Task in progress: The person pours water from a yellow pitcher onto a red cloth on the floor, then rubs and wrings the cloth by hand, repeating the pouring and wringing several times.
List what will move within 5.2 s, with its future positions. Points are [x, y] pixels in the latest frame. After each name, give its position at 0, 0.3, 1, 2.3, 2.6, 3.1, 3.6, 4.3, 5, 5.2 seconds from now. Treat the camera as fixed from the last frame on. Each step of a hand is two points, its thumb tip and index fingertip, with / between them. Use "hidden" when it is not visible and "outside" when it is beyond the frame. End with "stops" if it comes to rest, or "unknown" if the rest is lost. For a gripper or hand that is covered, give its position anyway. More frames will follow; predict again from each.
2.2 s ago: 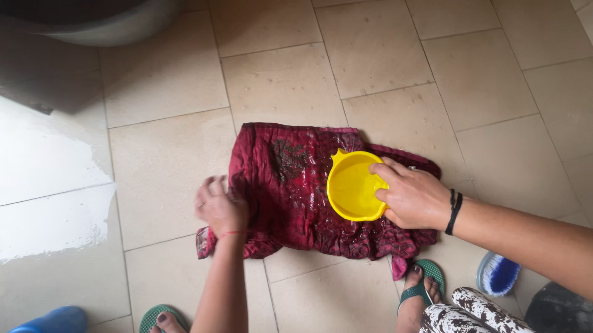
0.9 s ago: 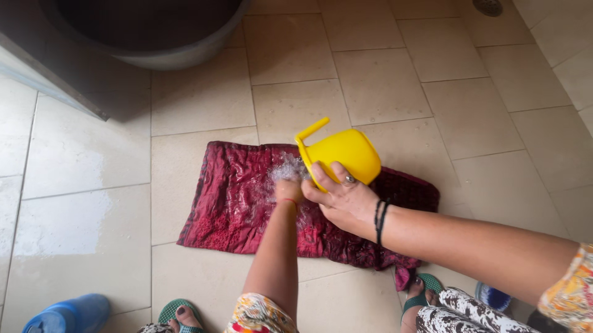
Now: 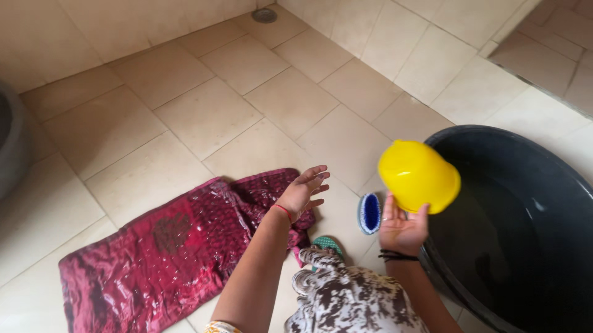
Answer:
yellow plastic pitcher: [419, 177] [488, 237] hidden hidden hidden hidden hidden hidden hidden hidden
wet dark red patterned cloth: [185, 252] [185, 252] [185, 255] [179, 245] [172, 247] [162, 253] [164, 251] [174, 257] [183, 265] [181, 266]
left hand: [319, 179]/[325, 168] [318, 181]/[322, 171] [192, 237]/[189, 231] [164, 268]/[138, 265] [183, 257]/[158, 251] [188, 256]/[162, 250] [179, 275]/[164, 263] [197, 289]/[198, 293] [215, 310]/[209, 308] [202, 326]/[199, 326]
right hand: [431, 206]/[410, 191] [423, 205]/[407, 195] [247, 209]/[246, 202] [241, 210]/[247, 190] [208, 242]/[213, 214] [196, 261]/[197, 231] [231, 238]/[229, 215] [284, 255]/[290, 255] [299, 250]/[309, 251] [293, 257]/[305, 240]

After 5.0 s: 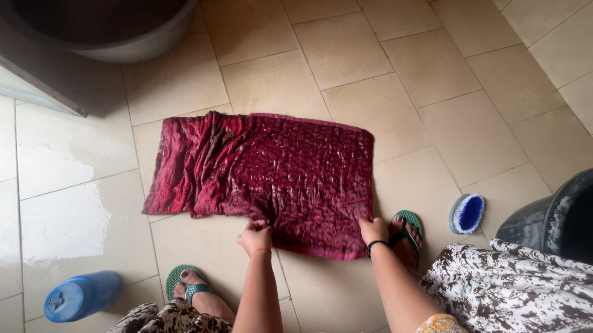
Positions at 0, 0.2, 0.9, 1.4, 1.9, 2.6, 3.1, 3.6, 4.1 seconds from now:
wet dark red patterned cloth: [267, 176] [266, 177] [272, 171] [276, 164] [281, 156] [273, 181] [271, 180] [287, 168] [278, 179]
left hand: [271, 225]/[266, 221] [257, 231]/[255, 230] [300, 207]/[279, 189] [210, 212]/[190, 219] [188, 192]/[188, 191] [175, 248]/[172, 242] [209, 213]/[179, 207] [245, 196]/[227, 180] [244, 195]/[230, 181]
right hand: [362, 216]/[369, 222] [353, 219]/[371, 210] [336, 192]/[341, 175] [289, 191]/[293, 167] [300, 215]/[285, 204] [304, 235]/[293, 238] [269, 212]/[266, 193] [289, 193]/[284, 176] [345, 160]/[360, 156]

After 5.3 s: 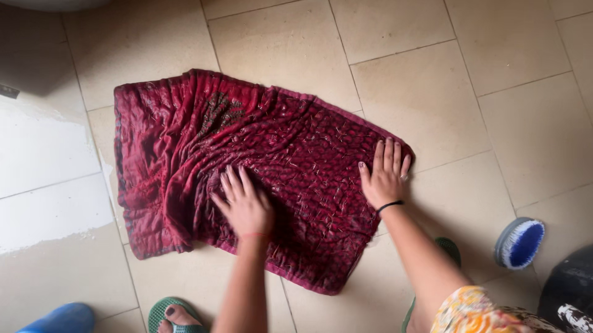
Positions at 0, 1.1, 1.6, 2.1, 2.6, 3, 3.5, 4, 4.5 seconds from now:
wet dark red patterned cloth: [259, 174] [234, 181] [260, 184] [250, 171] [235, 176] [225, 179] [238, 184] [250, 173] [257, 177]
left hand: [265, 192]/[248, 170] [304, 205]/[305, 208] [331, 253]/[322, 229] [309, 217]/[301, 194] [305, 196]/[317, 188] [294, 191]/[305, 194] [334, 236]/[327, 226] [298, 232]/[283, 235] [283, 223]/[287, 221]
right hand: [361, 163]/[382, 140] [311, 172]/[314, 178] [369, 191]/[387, 173] [312, 212]/[312, 187] [323, 192]/[326, 189] [312, 201]/[316, 201] [376, 173]/[381, 163] [329, 238]/[373, 228] [351, 225]/[355, 223]

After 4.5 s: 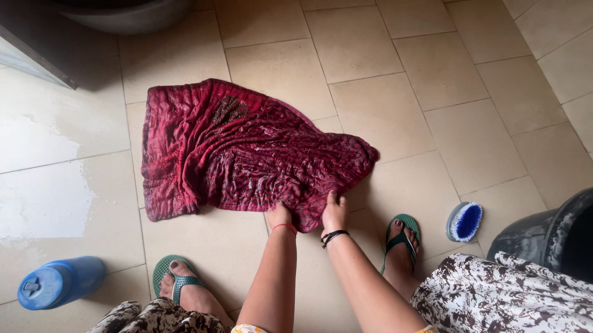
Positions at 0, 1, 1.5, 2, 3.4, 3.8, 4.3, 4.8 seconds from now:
wet dark red patterned cloth: [255, 155] [249, 156] [242, 152] [232, 155] [240, 154] [237, 151] [242, 154] [244, 153]
left hand: [276, 196]/[279, 197] [304, 191]/[314, 200] [313, 185]/[324, 192] [307, 187]/[316, 191] [280, 188]/[292, 191] [278, 185]/[290, 189] [298, 212]/[293, 218] [272, 197]/[273, 210]
right hand: [332, 193]/[337, 196] [319, 180]/[319, 184] [328, 170]/[330, 176] [321, 177]/[323, 184] [291, 195]/[299, 202] [292, 189]/[295, 198] [328, 194]/[334, 193] [322, 187]/[328, 189]

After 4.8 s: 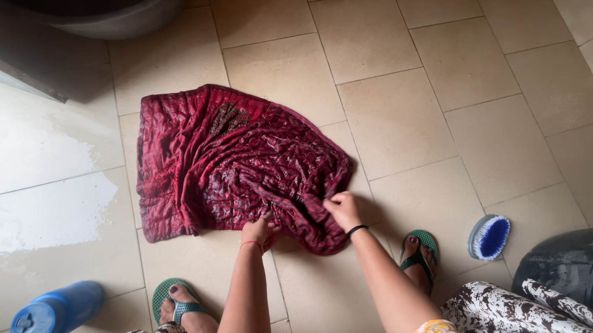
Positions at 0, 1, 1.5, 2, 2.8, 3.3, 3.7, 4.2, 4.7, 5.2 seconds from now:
wet dark red patterned cloth: [241, 166] [254, 168] [258, 172] [256, 166] [251, 168] [249, 166] [248, 168] [244, 166] [238, 167] [236, 170]
left hand: [272, 214]/[273, 227] [273, 214]/[261, 225] [268, 215]/[277, 216] [272, 192]/[281, 203] [293, 185]/[308, 199] [280, 183]/[298, 192] [288, 187]/[301, 199] [278, 187]/[297, 198] [273, 191]/[289, 204] [292, 192]/[300, 203]
right hand: [325, 202]/[331, 203] [336, 213]/[366, 199] [326, 207]/[314, 209] [310, 201]/[303, 211] [311, 182]/[314, 197] [299, 190]/[305, 200] [307, 191]/[311, 201] [295, 198]/[301, 206] [288, 204]/[293, 211] [302, 188]/[306, 201]

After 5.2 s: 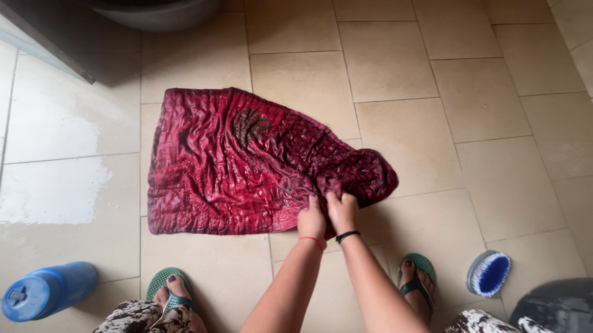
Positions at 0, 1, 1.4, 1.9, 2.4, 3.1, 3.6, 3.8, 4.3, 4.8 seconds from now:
wet dark red patterned cloth: [261, 165] [264, 163] [269, 164] [264, 166] [268, 169] [275, 183] [275, 173] [273, 176] [267, 170] [271, 176]
left hand: [312, 193]/[317, 205] [299, 186]/[314, 198] [303, 189]/[315, 197] [290, 191]/[303, 196] [285, 206]/[286, 199] [248, 222]/[239, 215] [312, 220]/[292, 209] [310, 226]/[280, 198] [320, 198]/[326, 178] [321, 220]/[307, 195]
right hand: [323, 190]/[325, 203] [317, 198]/[319, 207] [314, 204]/[319, 212] [303, 212]/[309, 217] [375, 206]/[373, 201] [351, 255]/[380, 254] [342, 239]/[346, 233] [347, 224]/[352, 224] [316, 209]/[326, 187] [350, 177]/[360, 166]

